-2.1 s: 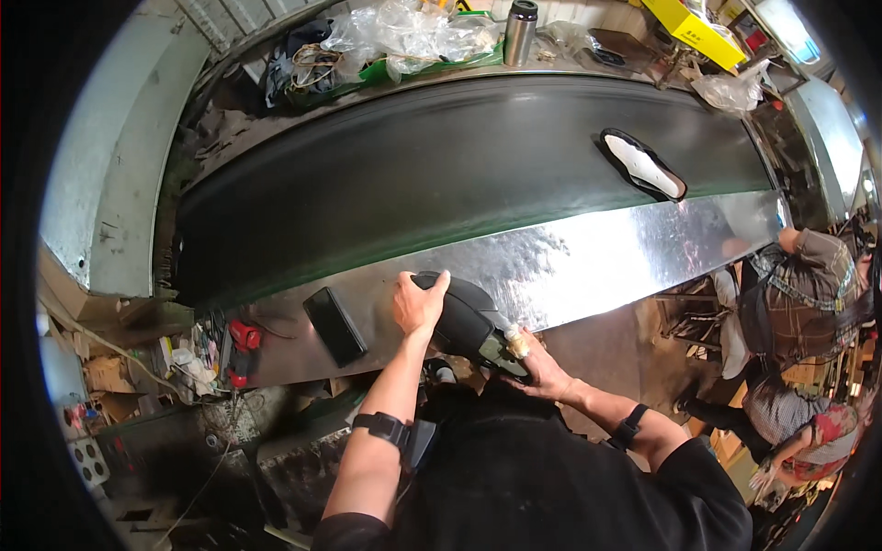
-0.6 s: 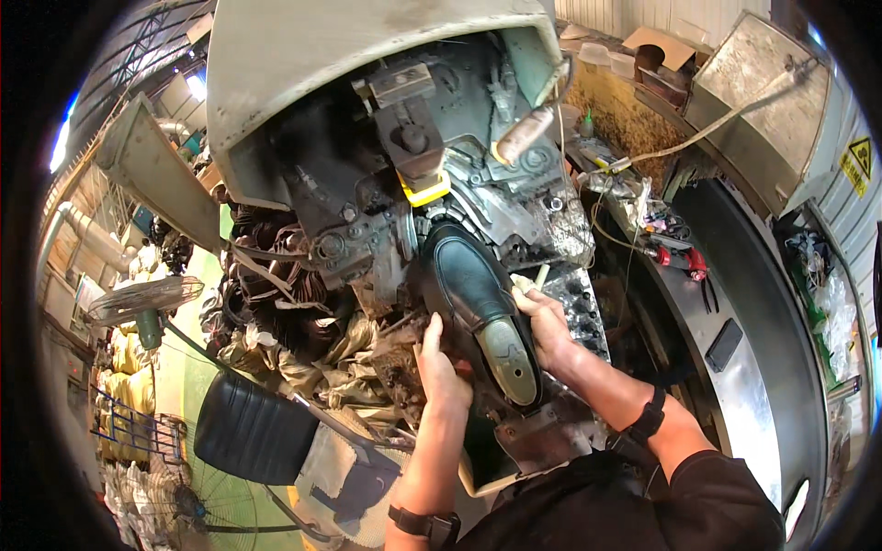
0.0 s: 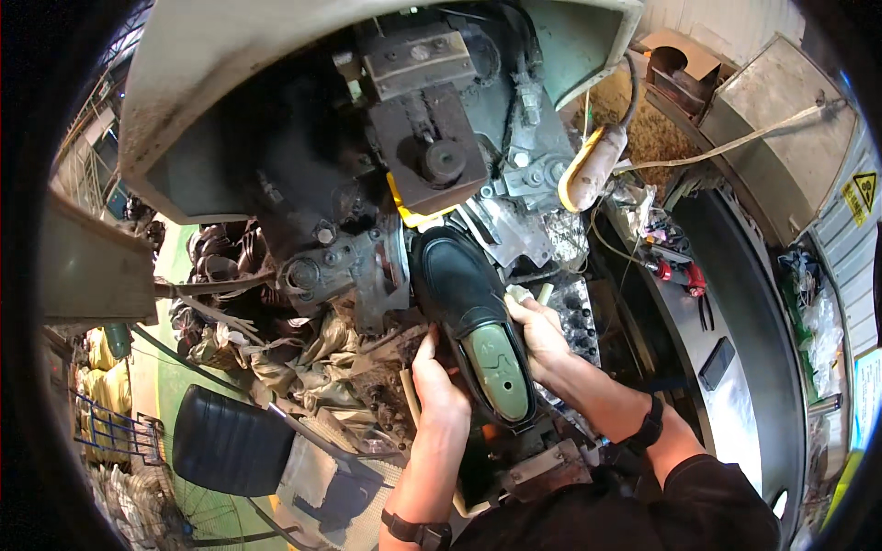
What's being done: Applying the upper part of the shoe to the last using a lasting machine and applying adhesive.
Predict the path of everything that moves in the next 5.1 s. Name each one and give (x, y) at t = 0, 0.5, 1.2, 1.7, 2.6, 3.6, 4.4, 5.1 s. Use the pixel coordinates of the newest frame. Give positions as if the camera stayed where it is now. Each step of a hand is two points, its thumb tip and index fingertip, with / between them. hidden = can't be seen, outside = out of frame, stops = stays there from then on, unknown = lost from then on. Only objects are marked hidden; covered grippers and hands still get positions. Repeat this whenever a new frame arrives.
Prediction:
left hand: (430, 324)/(449, 316) (433, 332)/(443, 322) (430, 325)/(450, 319) (428, 323)/(449, 318) (420, 322)/(442, 313) (488, 377)/(453, 330) (504, 359)/(442, 329) (501, 362)/(440, 334)
right hand: (507, 294)/(502, 291) (502, 293)/(499, 287) (508, 297)/(512, 285) (505, 298)/(509, 287) (503, 293)/(498, 286) (575, 293)/(547, 293) (556, 365)/(559, 360) (558, 361)/(556, 347)

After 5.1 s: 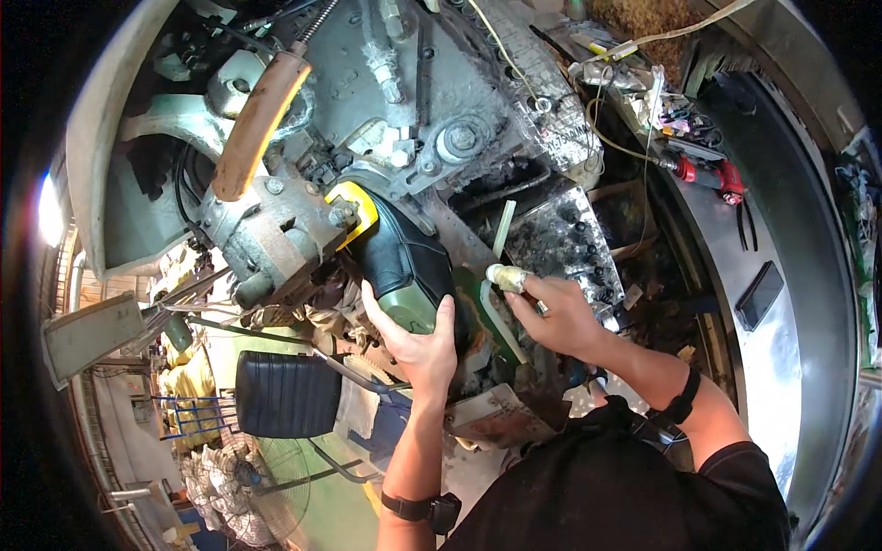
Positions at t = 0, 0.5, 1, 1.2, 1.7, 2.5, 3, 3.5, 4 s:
black leather shoe on green last: (404, 269) (404, 264) (401, 265) (402, 267) (399, 263) (387, 294) (470, 447) (798, 423) (819, 451)
left hand: (445, 301)/(365, 281) (446, 302)/(365, 283) (443, 300)/(365, 286) (417, 283)/(359, 272) (424, 285)/(365, 273) (368, 311)/(367, 289) (356, 343)/(387, 286) (797, 313)/(801, 298) (698, 338)/(690, 320)
right hand: (512, 297)/(509, 280) (516, 297)/(507, 276) (515, 294)/(513, 278) (520, 293)/(515, 275) (521, 287)/(520, 269) (424, 363)/(453, 270) (579, 481)/(601, 465) (740, 465)/(785, 444) (821, 471)/(818, 467)

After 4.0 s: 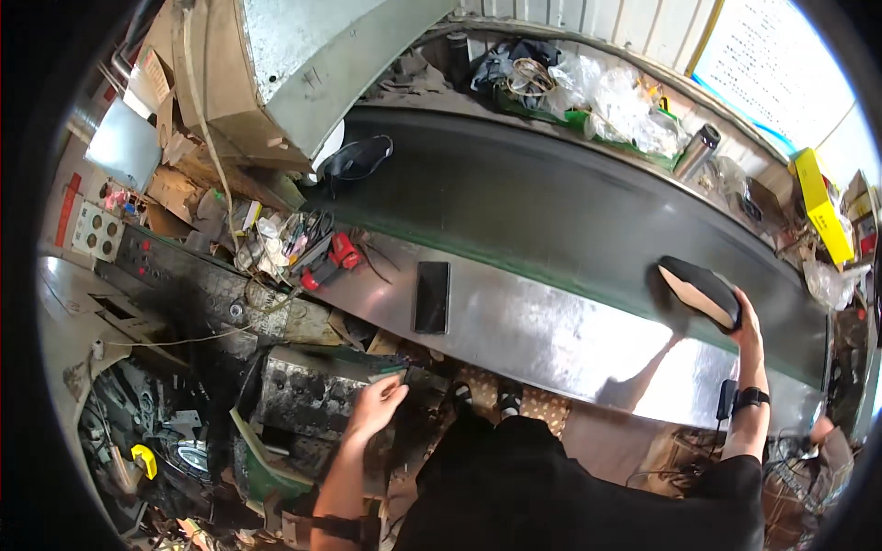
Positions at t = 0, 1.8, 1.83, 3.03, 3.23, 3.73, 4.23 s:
black leather shoe on green last: (700, 292) (742, 305) stops
black leather shoe upper: (358, 158) (569, 312) (573, 312) (531, 330) (527, 353) (515, 354) (455, 372)
green shoe last: (328, 149) (447, 179) (453, 187) (552, 371) (557, 393) (560, 404) (465, 475)
left hand: (404, 385)/(397, 375) (411, 216)/(417, 190) (426, 224)/(439, 199) (528, 260)/(522, 265) (517, 287)/(512, 290) (539, 305)/(518, 301) (398, 340)/(387, 347)
right hand: (734, 289)/(730, 289) (604, 343)/(605, 334) (611, 350)/(608, 343) (523, 391)/(577, 366) (540, 415)/(571, 388) (537, 425)/(567, 392) (458, 385)/(463, 358)

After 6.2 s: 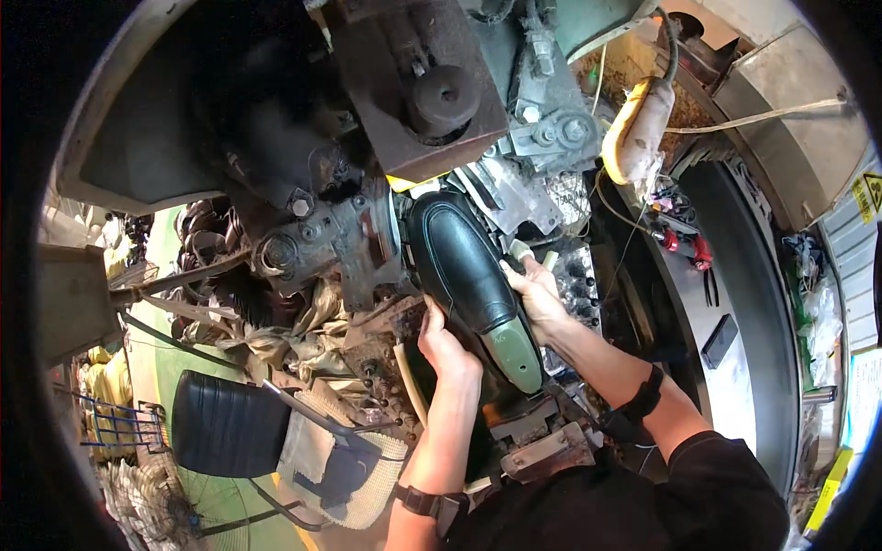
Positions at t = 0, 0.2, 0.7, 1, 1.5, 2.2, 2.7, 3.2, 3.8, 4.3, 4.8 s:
left hand: (430, 297)/(443, 285) (423, 297)/(439, 285) (426, 294)/(447, 282) (423, 295)/(445, 290) (422, 294)/(444, 286) (422, 293)/(442, 283) (377, 349)/(379, 343) (412, 426)/(403, 418) (396, 408)/(383, 397) (460, 357)/(413, 329) (520, 333)/(443, 303)
right hand: (500, 265)/(505, 250) (503, 262)/(510, 245) (509, 273)/(517, 255) (506, 273)/(519, 258) (505, 270)/(520, 249) (506, 265)/(521, 249) (529, 279)/(525, 268) (543, 285)/(536, 277) (614, 291)/(604, 286) (550, 333)/(552, 311) (555, 328)/(558, 317)

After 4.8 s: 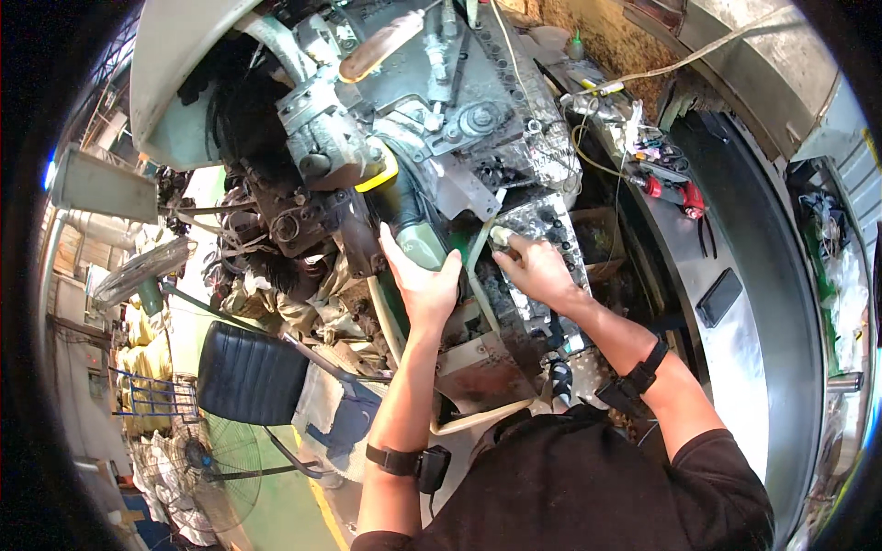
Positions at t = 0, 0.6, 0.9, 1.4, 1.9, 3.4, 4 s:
black leather shoe upper: (407, 204) (413, 207) (416, 215) (416, 215) (416, 215) (687, 377) (782, 479)
green shoe last: (423, 248) (424, 249) (434, 267) (434, 267) (434, 267) (711, 360) (790, 478)
left hand: (455, 253)/(386, 225) (451, 256)/(386, 225) (364, 269)/(313, 230) (395, 272)/(344, 226) (404, 270)/(354, 220) (512, 260)/(468, 181) (733, 233)/(709, 145)
right hand: (501, 256)/(508, 248) (503, 250)/(506, 247) (488, 255)/(494, 247) (496, 253)/(503, 244) (477, 263)/(493, 235) (693, 368)/(713, 335) (781, 490)/(773, 499)

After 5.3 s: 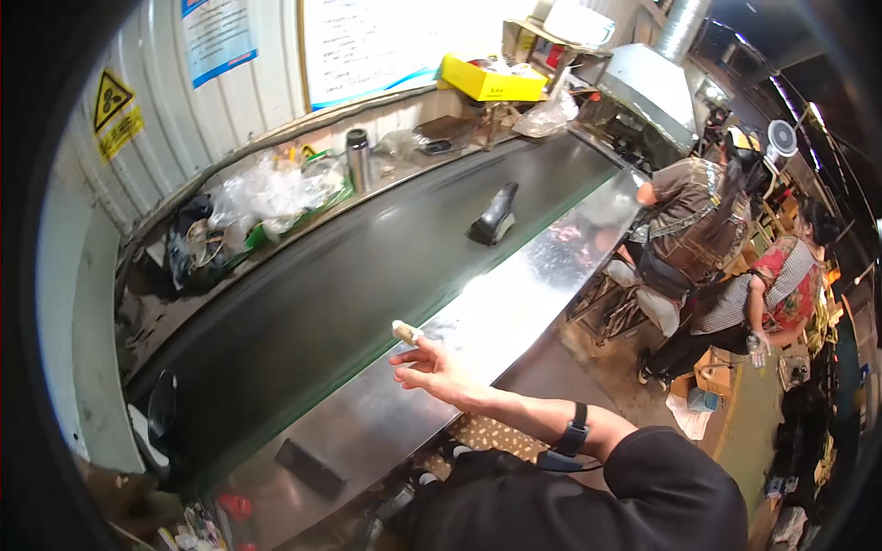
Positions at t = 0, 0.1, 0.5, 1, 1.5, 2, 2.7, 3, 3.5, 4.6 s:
black leather shoe upper: (163, 405) (163, 405) (163, 405) (163, 405) (163, 405) (163, 405) (163, 405) (163, 405) (163, 405) (365, 393)
right hand: (405, 369)/(405, 332) (380, 391)/(372, 339) (344, 501)/(290, 446) (352, 533)/(323, 513) (356, 534)/(319, 509) (356, 525)/(316, 497) (348, 520)/(299, 489) (326, 486)/(285, 448) (308, 394)/(316, 391) (350, 371)/(356, 347)

